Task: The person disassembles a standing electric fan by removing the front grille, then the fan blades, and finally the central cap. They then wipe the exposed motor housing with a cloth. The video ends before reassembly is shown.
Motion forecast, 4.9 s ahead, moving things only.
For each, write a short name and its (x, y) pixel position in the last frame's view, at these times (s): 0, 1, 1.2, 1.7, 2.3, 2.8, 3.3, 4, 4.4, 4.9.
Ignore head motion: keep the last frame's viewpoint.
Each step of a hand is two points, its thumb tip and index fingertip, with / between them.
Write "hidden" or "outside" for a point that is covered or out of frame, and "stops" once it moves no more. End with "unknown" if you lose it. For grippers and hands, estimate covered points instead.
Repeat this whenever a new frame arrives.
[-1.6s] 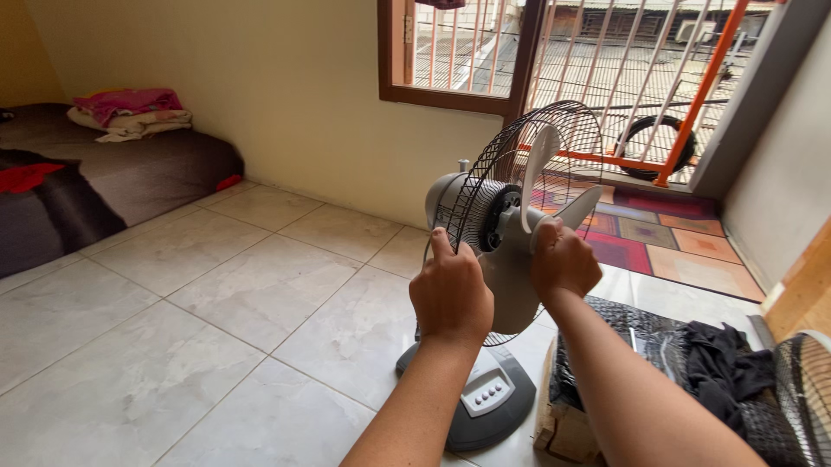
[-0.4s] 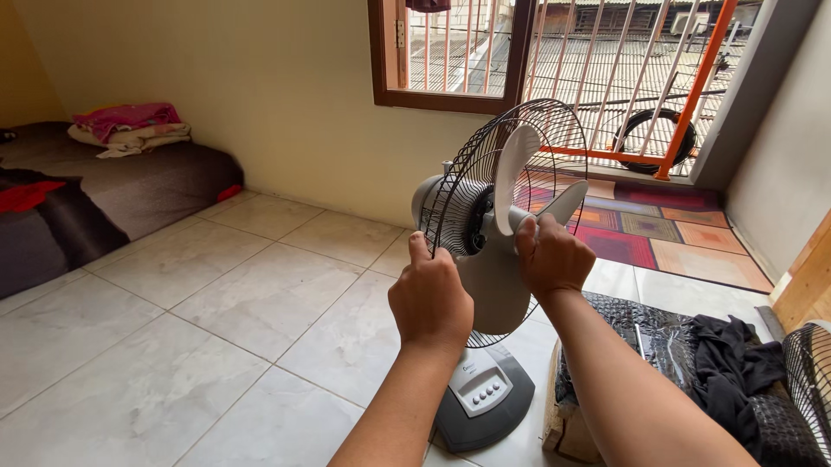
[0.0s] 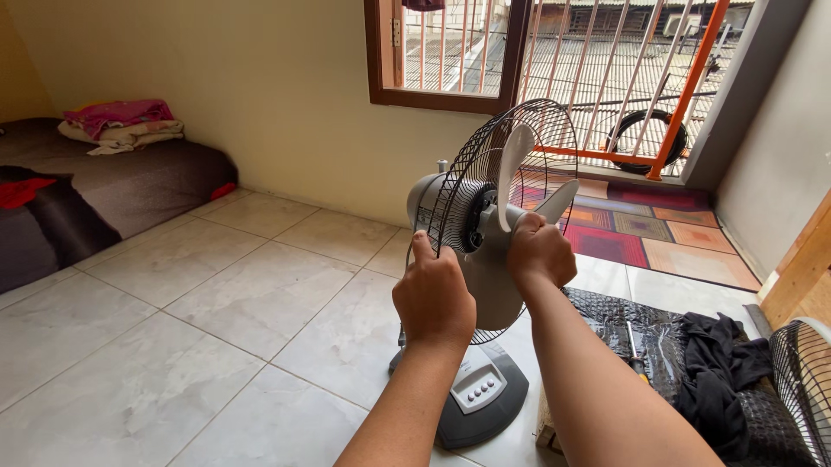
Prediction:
white round blade cap: (525, 223) (521, 230) (521, 229) (522, 229) (521, 235) (518, 235) (518, 235) (520, 238) (512, 256) (550, 262)
left hand: (442, 276)/(446, 264) (442, 277)/(443, 266) (434, 275)/(436, 264) (436, 265)/(434, 264) (434, 266)/(430, 267) (429, 267)/(425, 268) (429, 266)/(426, 265) (428, 267)/(426, 266) (427, 267)/(426, 267) (424, 259)/(421, 258)
right hand: (540, 215)/(535, 236) (537, 213)/(533, 233) (524, 219)/(536, 216) (520, 229)/(536, 224) (527, 249)/(551, 238) (556, 276)/(548, 253) (540, 281)/(529, 267) (540, 274)/(534, 240) (510, 251)/(525, 254) (551, 244)/(553, 238)

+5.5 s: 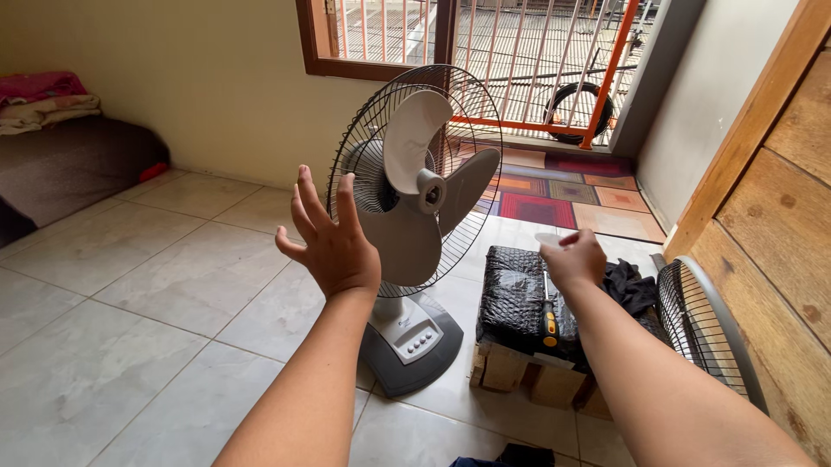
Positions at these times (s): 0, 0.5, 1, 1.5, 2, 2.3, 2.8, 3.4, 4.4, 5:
white round blade cap: (549, 241) (566, 300) (571, 301) stops
grey three-blade fan propeller: (428, 192) (428, 192) (428, 192) (426, 184) (431, 188) (438, 191) (468, 209) (560, 179) (740, 280) (735, 351)
electric fan body with rear grille: (380, 179) (380, 179) (380, 179) (380, 179) (383, 178) (390, 179) (402, 185) (418, 187) stops
left hand: (336, 229)/(343, 173) (365, 250)/(371, 188) (346, 247)/(344, 188) (333, 177)/(325, 119) (327, 184)/(337, 126) (328, 185)/(338, 131) (326, 188)/(326, 127) (390, 189)/(404, 133) (588, 266)/(562, 238) (631, 316)/(621, 303)
right hand: (545, 251)/(565, 243) (564, 303)/(585, 298) (543, 275)/(564, 265) (406, 202)/(439, 171) (410, 204)/(440, 187) (417, 208)/(447, 189) (459, 210)/(476, 196) (556, 171)/(574, 177) (726, 263)/(725, 291) (722, 354)/(707, 351)

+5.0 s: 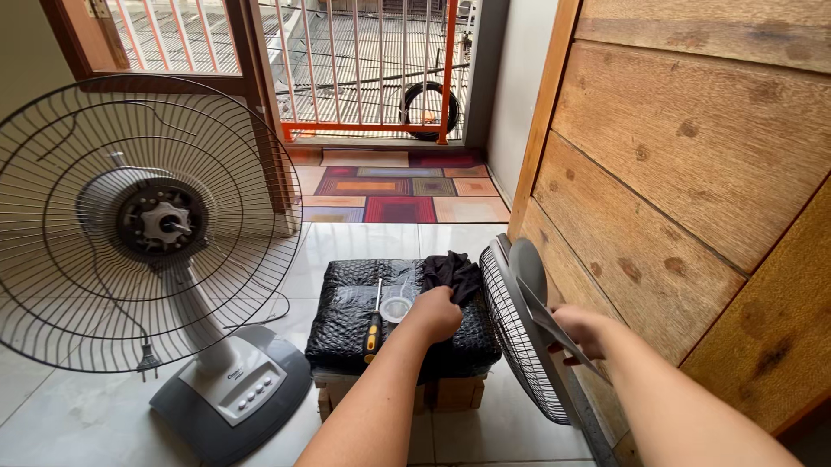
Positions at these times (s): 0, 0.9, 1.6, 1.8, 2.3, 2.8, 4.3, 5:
grey three-blade fan propeller: (545, 318) (540, 350) hidden hidden hidden hidden hidden hidden
electric fan body with rear grille: (162, 222) (162, 222) (162, 222) (162, 222) (144, 224) (151, 218) stops
left hand: (455, 307)/(449, 295) (417, 315)/(424, 297) (203, 207)/(216, 182) (74, 188)/(83, 145) (58, 201)/(25, 145) (27, 202)/(30, 144) (37, 208)/(32, 143) (37, 214)/(38, 145)
right hand: (537, 323)/(529, 322) (558, 300)/(555, 306) (346, 203)/(348, 195) (269, 206)/(282, 191) (181, 238)/(217, 194) (186, 232)/(220, 208) (198, 218)/(227, 236) (205, 238)/(235, 217)

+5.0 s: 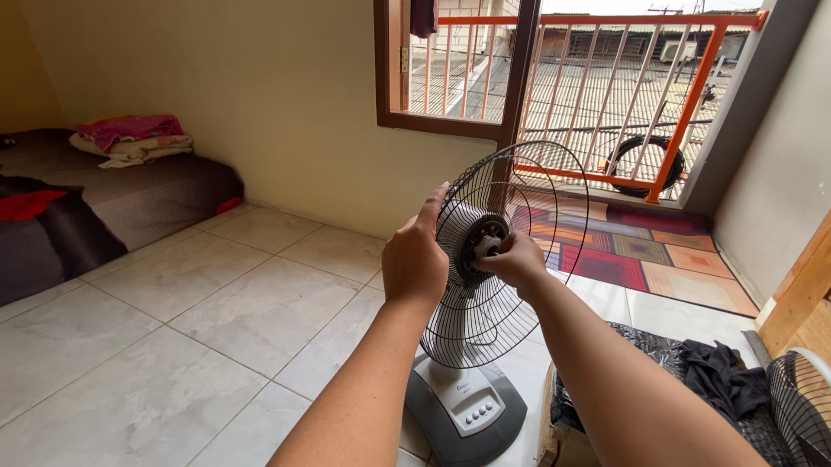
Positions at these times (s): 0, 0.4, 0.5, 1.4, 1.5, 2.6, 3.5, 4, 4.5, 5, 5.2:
right hand: (477, 267)/(500, 254) (481, 268)/(499, 246) (483, 267)/(493, 235) (479, 249)/(507, 243) (483, 239)/(498, 260) (479, 245)/(486, 264) (490, 236)/(492, 268) (488, 238)/(490, 270) (487, 237)/(492, 275) (487, 238)/(499, 263) (494, 238)/(495, 261)

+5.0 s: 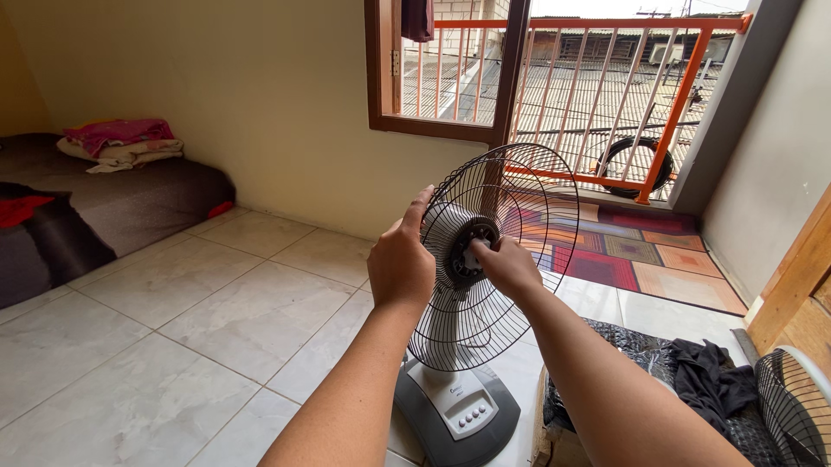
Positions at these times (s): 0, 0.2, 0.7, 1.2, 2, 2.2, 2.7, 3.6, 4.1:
right hand: (479, 239)/(492, 264) (486, 239)/(488, 262) (479, 238)/(487, 266) (492, 238)/(482, 269) (466, 255)/(493, 270) (467, 250)/(493, 272) (467, 246)/(492, 260) (475, 240)/(492, 270) (475, 240)/(493, 274)

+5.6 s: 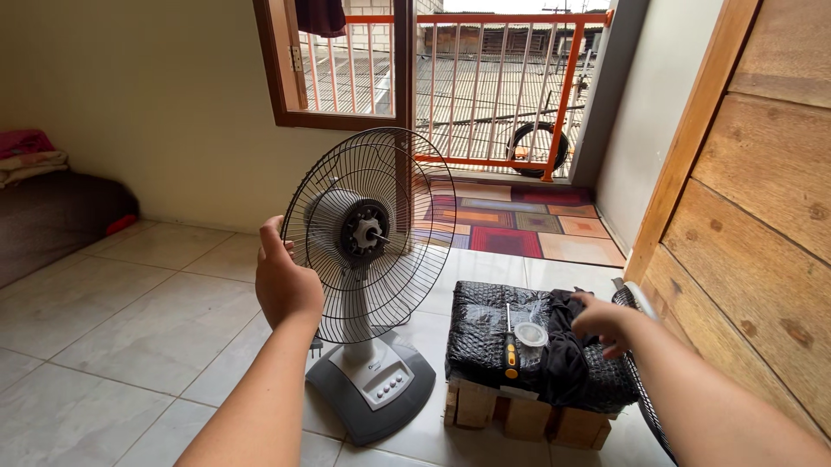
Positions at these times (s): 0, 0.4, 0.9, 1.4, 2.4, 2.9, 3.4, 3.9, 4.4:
black cloth: (567, 344) (578, 327) (567, 301) (476, 149) (392, 172) (334, 256) (423, 270) (400, 174) (402, 285)
left hand: (288, 267)/(281, 223) (284, 266)/(281, 223) (286, 267)/(283, 225) (311, 195)/(282, 163) (324, 181)/(326, 160) (322, 183)/(325, 164) (320, 179)/(324, 159) stops
right hand: (575, 335)/(574, 297) (577, 362)/(558, 327) (590, 297)/(594, 301) (495, 155)/(501, 137) (382, 176)/(396, 162) (312, 270)/(310, 256) (429, 261)/(439, 255) (394, 198)/(387, 169) (411, 311)/(399, 295)

